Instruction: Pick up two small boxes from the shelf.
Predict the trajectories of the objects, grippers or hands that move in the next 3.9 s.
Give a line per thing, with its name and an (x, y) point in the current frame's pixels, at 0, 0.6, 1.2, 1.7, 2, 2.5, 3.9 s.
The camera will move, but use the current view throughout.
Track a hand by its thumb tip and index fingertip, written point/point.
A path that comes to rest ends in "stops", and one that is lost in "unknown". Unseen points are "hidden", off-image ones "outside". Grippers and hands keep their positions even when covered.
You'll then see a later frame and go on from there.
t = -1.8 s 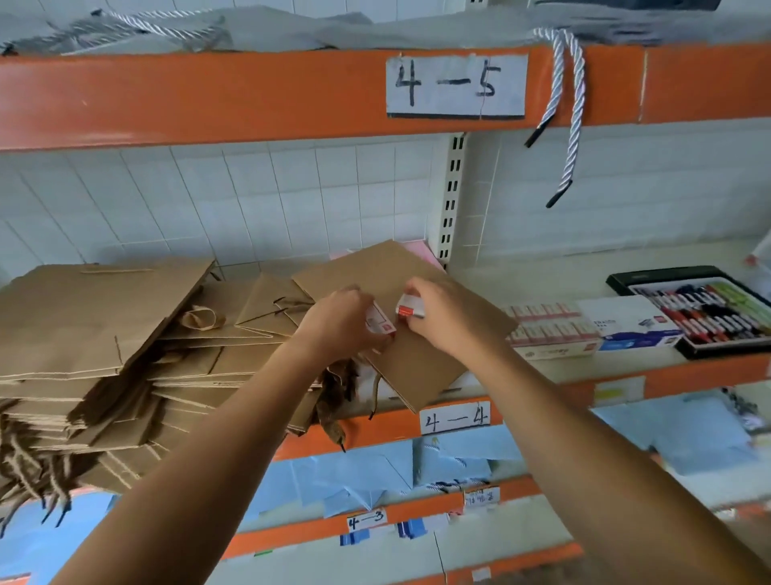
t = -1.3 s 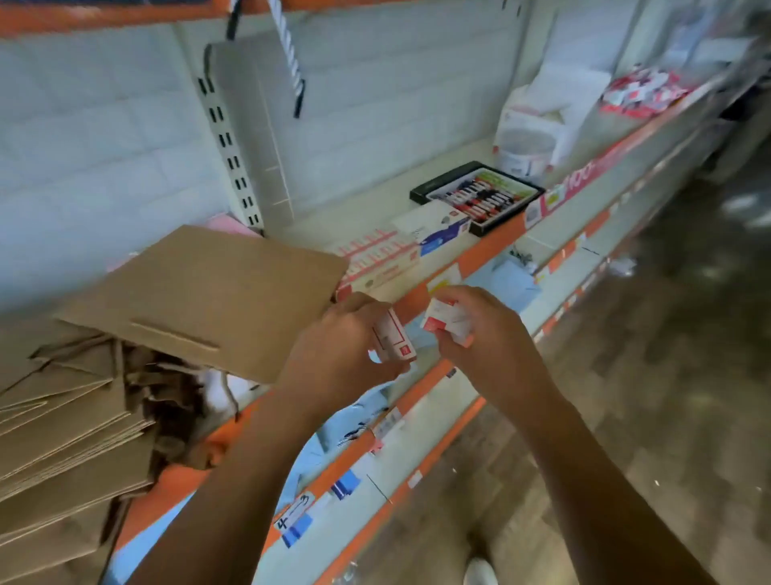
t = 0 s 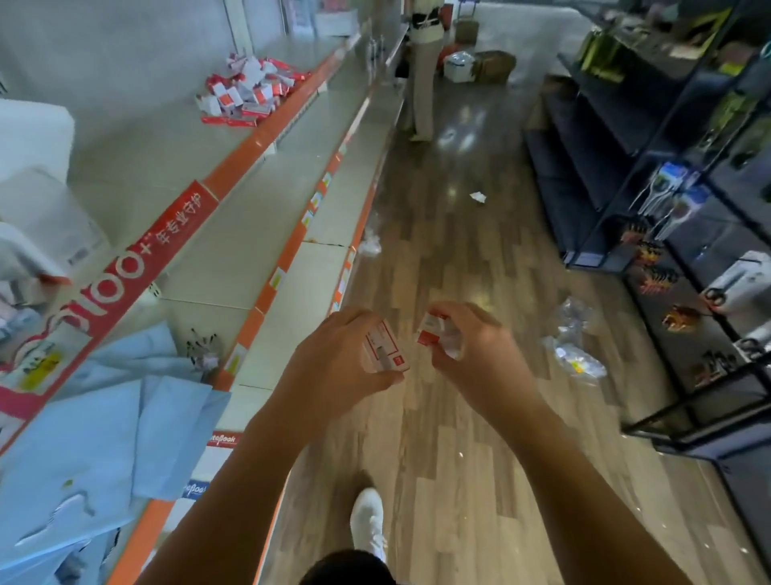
flat red and white small box: (384, 347) (408, 238) (440, 166) (432, 137) (432, 122) (450, 96) (371, 76)
small white box with red corner: (438, 332) (447, 214) (474, 144) (458, 114) (457, 100) (475, 80) (386, 42)
left hand: (408, 370)/(386, 316) (417, 235)/(409, 209) (456, 153)/(447, 135) (444, 126)/(435, 115) (440, 111)/(435, 100) (463, 84)/(455, 75) (389, 60)/(372, 53)
right hand: (427, 347)/(429, 314) (437, 220)/(442, 199) (468, 146)/(470, 133) (453, 117)/(455, 106) (452, 100)/(454, 91) (470, 81)/(472, 73) (384, 54)/(377, 45)

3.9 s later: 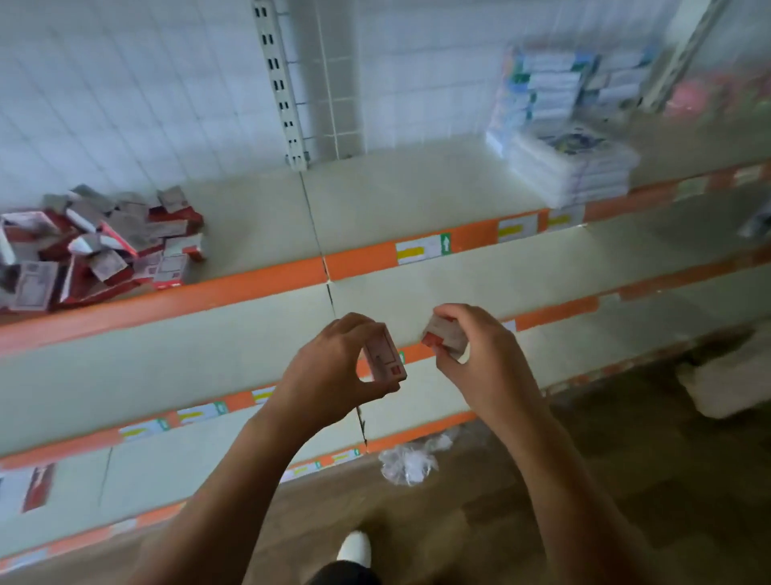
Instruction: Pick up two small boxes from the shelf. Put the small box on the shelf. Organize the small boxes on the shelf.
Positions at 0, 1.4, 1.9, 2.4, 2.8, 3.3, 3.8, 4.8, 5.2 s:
flat red and white small box: (383, 356) (284, 246) stops
small white box with red corner: (445, 334) (311, 219) (65, 273) outside outside outside outside stops
left hand: (399, 384)/(387, 328) (289, 251)/(273, 214) (18, 305)/outside outside outside outside outside outside outside
right hand: (434, 349)/(436, 314) (311, 233)/(304, 206) (77, 290)/(44, 259) outside outside outside outside outside outside

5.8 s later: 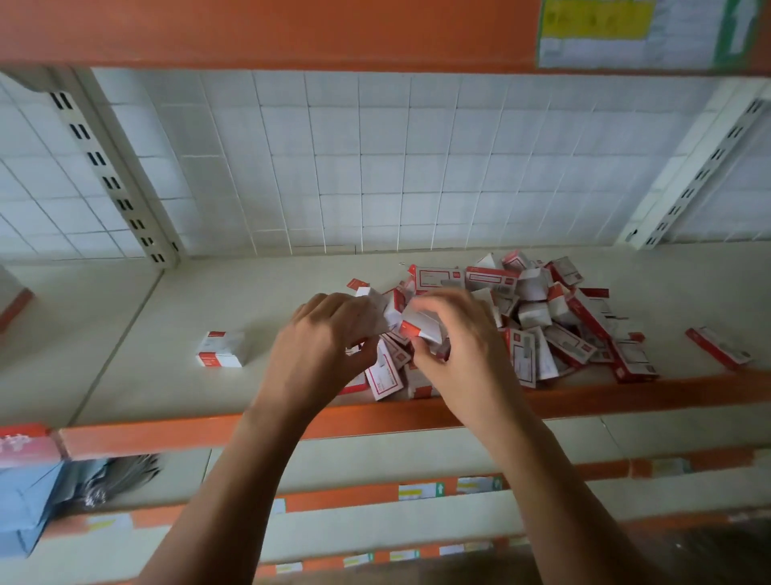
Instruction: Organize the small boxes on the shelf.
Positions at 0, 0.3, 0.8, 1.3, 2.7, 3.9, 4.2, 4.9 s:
small white box with red corner: (367, 316) (230, 358) (167, 387) (171, 368) (163, 341) stops
small white box with red corner: (422, 324) (299, 336) (233, 375) (221, 361) (211, 329) stops
small white box with red corner: hidden hidden hidden hidden (367, 311) (185, 385) (172, 385) (175, 360)
small white box with red corner: (444, 317) (444, 317) (444, 317) (444, 317) (442, 318) (248, 355) (221, 369) (203, 348)
left hand: (366, 339)/(368, 308) (232, 377)/(228, 351) (178, 394)/(171, 355) (180, 374)/(180, 360) (361, 343)/(370, 285) (195, 407)/(170, 358) (185, 399)/(159, 359) (185, 375)/(161, 350)
right hand: (414, 343)/(417, 303) (298, 353)/(290, 316) (228, 391)/(218, 360) (228, 376)/(213, 345) (444, 338)/(436, 305) (257, 376)/(241, 340) (233, 379)/(214, 352) (223, 358)/(206, 340)

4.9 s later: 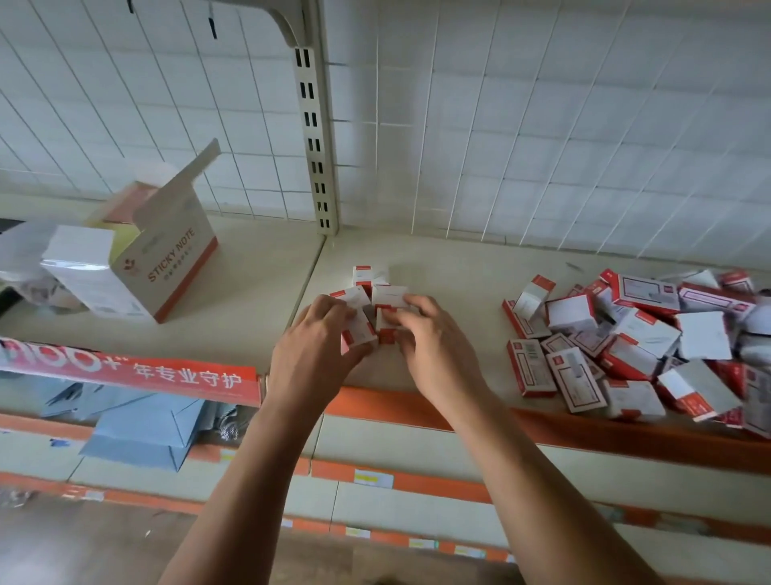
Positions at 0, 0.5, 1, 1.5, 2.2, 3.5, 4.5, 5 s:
small white box with red corner: (390, 323) (398, 320) (405, 316) stops
flat red and white small box: (530, 365) (530, 365) (530, 365) (533, 369) outside outside stops
flat red and white small box: (575, 379) (575, 379) (575, 379) (597, 366) outside outside stops
left hand: (371, 347)/(350, 318) (468, 352)/(461, 322) (536, 381)/(532, 344) (558, 393)/(542, 343) outside outside outside outside
right hand: (404, 336)/(388, 315) (518, 354)/(520, 331) (558, 387)/(581, 347) (577, 379)/(597, 337) outside outside outside outside

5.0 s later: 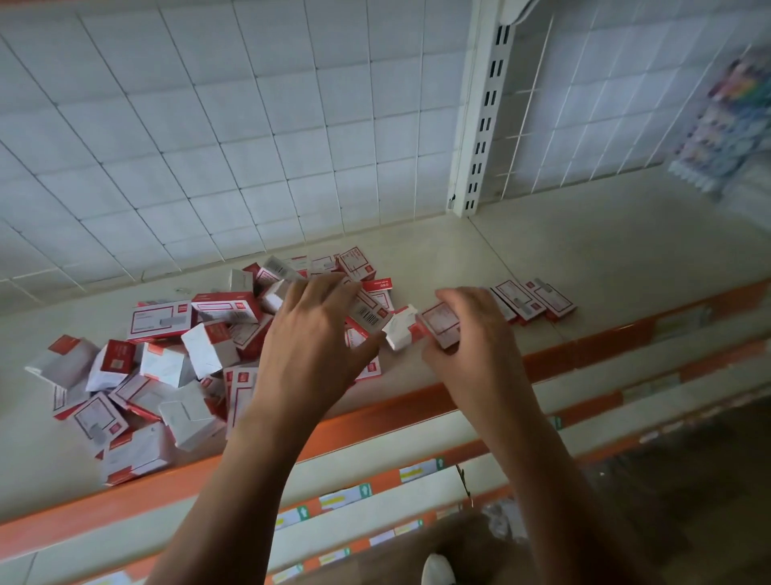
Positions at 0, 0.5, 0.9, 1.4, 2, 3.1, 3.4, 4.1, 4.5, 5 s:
flat red and white small box: (367, 314) (500, 312) (520, 305) stops
small red box with white label: (441, 323) (573, 305) (590, 316) (354, 303) outside outside stops
small white box with red corner: (63, 361) (63, 361) (63, 361) (63, 361) (63, 361) (63, 361) (60, 367) outside outside outside
small white box with red end: (111, 364) (111, 364) (111, 364) (111, 364) (111, 364) (111, 364) (111, 364) (79, 373) outside outside
left hand: (377, 336)/(351, 287) (516, 330)/(502, 278) (534, 328)/(523, 277) (293, 335)/(278, 298) outside outside (10, 386)/(6, 352) outside outside outside
right hand: (426, 334)/(439, 289) (547, 314)/(573, 273) (571, 322)/(595, 282) (349, 325)/(346, 276) outside outside (59, 383)/(49, 350) (71, 375)/(57, 354) outside outside

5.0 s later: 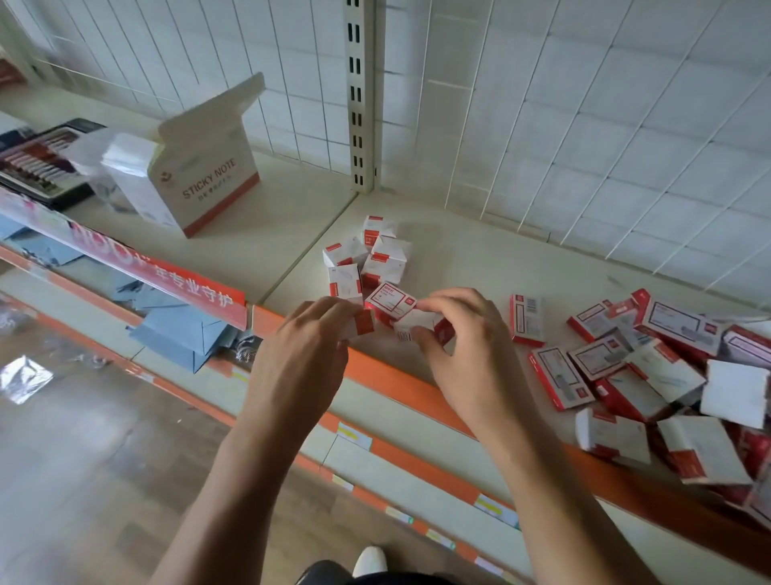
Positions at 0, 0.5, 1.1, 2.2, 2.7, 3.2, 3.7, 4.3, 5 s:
small white box with red corner: (357, 324) (366, 309) hidden (365, 297) (365, 297) (365, 297) (365, 297) (365, 297) hidden
small white box with red end: (423, 326) (415, 320) (409, 294) stops
small white box with red corner: (664, 369) (664, 369) (664, 369) (664, 369) (683, 377) (524, 336) (371, 327) (370, 318) (389, 307)
small white box with red corner: (735, 391) (735, 391) (735, 391) (742, 390) outside (634, 338) (426, 342) (423, 325) (426, 310)
left hand: (344, 349)/(360, 310) (365, 322)/(368, 316) (414, 285)/(418, 279) (648, 394)/(678, 358) (660, 396)/(694, 359) (523, 358)/(542, 315) (372, 349)/(380, 306) (374, 333)/(374, 313) (409, 312)/(407, 288)
right hand: (417, 330)/(420, 305) (414, 332)/(411, 305) (457, 307)/(466, 275) (742, 400)/(763, 353) outside (624, 348)/(634, 307) (426, 341)/(420, 307) (434, 346)/(415, 318) (463, 334)/(480, 291)

